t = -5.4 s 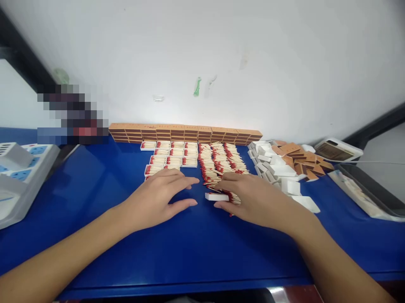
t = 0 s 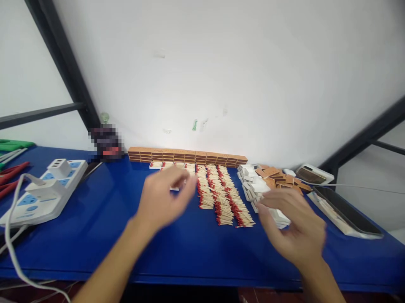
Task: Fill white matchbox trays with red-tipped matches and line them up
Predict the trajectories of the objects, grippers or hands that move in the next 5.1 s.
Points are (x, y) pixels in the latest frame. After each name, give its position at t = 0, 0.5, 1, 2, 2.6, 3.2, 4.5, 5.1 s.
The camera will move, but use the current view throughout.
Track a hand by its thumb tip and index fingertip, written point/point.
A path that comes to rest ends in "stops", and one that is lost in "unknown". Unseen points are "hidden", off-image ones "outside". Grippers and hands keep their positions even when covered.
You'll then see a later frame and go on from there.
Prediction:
white matchbox tray: (186, 179) (186, 179) (184, 178) (187, 183) (192, 212) (214, 190) (208, 206) (207, 207)
bunch of red-tipped matches: (186, 179) (186, 179) (184, 177) (187, 183) (193, 212) (214, 190) hidden hidden
left hand: (188, 166)/(184, 174) (176, 180)/(171, 183) (175, 180)/(171, 185) (173, 176)/(167, 182) (177, 180)/(171, 184) (182, 188)/(180, 192) stops
right hand: (257, 204)/(255, 207) (189, 180)/(190, 181) (186, 180)/(187, 183) (184, 189)/(186, 183) (186, 221)/(189, 212) (210, 199)/(209, 193) (208, 200)/(207, 200) (213, 215)/(206, 206)

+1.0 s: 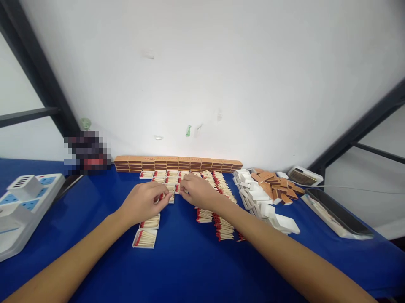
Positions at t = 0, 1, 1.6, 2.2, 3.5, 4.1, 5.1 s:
white matchbox tray: (180, 189) (183, 195) (191, 231) (214, 204) (208, 222) (207, 223) (216, 198)
bunch of red-tipped matches: (180, 189) (183, 195) (191, 230) (214, 203) hidden hidden (208, 229)
left hand: (169, 193)/(165, 199) (167, 189)/(161, 196) (172, 193)/(166, 198) (178, 203)/(175, 206) (178, 205)/(174, 207) (178, 205)/(174, 208) (207, 272)/(212, 252)
right hand: (181, 191)/(183, 194) (180, 201)/(181, 194) (184, 240)/(187, 229) (209, 213)/(208, 206) (207, 214)/(206, 214) (213, 230)/(205, 221) (216, 203)/(212, 191)

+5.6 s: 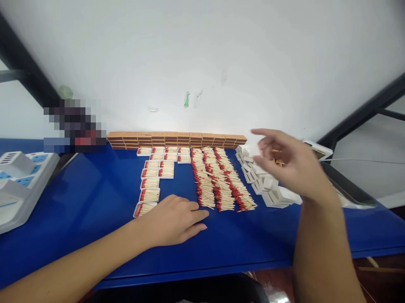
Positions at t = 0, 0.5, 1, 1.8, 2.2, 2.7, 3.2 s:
white matchbox tray: (254, 149) (301, 183) (327, 190) hidden hidden hidden hidden
left hand: (204, 226)/(205, 217) (200, 216)/(196, 216) (162, 159)/(160, 159) (157, 172)/(156, 175) (159, 174)/(157, 177) (158, 172)/(155, 176) (156, 168)/(152, 172)
right hand: (253, 156)/(249, 137) (299, 188)/(310, 184) (302, 184)/(303, 175) (187, 156)/(186, 156) (182, 165)/(181, 156) (181, 168)/(182, 158) (175, 172)/(180, 161)

